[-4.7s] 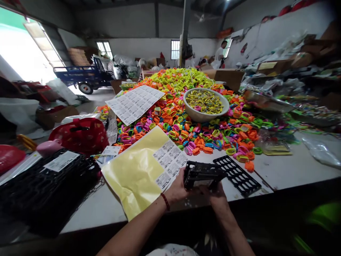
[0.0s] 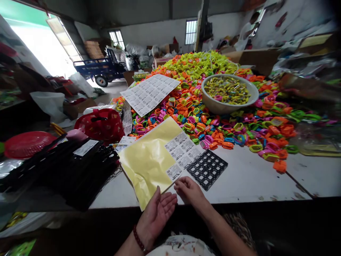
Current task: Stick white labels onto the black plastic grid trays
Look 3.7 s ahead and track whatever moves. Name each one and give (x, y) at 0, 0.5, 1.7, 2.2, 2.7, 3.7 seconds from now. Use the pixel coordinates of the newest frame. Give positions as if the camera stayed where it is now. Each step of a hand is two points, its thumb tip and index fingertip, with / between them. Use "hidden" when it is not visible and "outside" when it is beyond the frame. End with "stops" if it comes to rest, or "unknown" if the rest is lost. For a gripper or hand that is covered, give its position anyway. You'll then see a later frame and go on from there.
black plastic grid tray: (207, 169) (207, 169) (207, 169) (207, 169) (207, 169) (222, 175)
yellow backing sheet with white labels: (157, 160) (156, 153) (157, 156) (163, 154) (157, 153) (157, 153)
white label: hidden hidden (174, 169) (176, 169) (231, 154) hidden
left hand: (161, 187)/(171, 193) (156, 176)/(156, 177) (167, 181)/(162, 175) (159, 176)/(157, 178) (158, 179)/(157, 189) (227, 169)/(227, 163)
right hand: (177, 181)/(177, 184) (183, 177)/(182, 180) (168, 177)/(168, 182) (179, 166)/(182, 169) (235, 165)/(233, 164) (227, 174)/(221, 169)

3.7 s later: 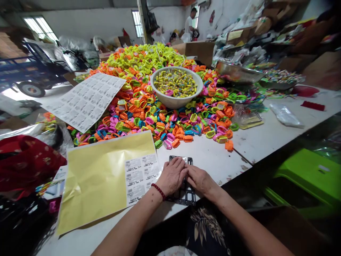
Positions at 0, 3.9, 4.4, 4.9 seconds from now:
left hand: (186, 171)/(186, 163) (240, 195)/(246, 177) (245, 198)/(250, 180) (289, 250)/(271, 242)
right hand: (188, 175)/(182, 172) outside outside outside

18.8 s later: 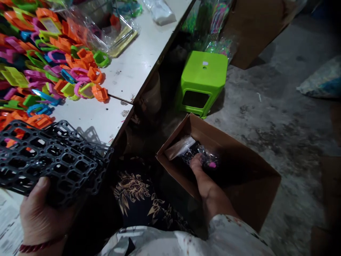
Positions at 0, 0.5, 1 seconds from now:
black plastic grid tray: hidden (193, 157) (199, 152)

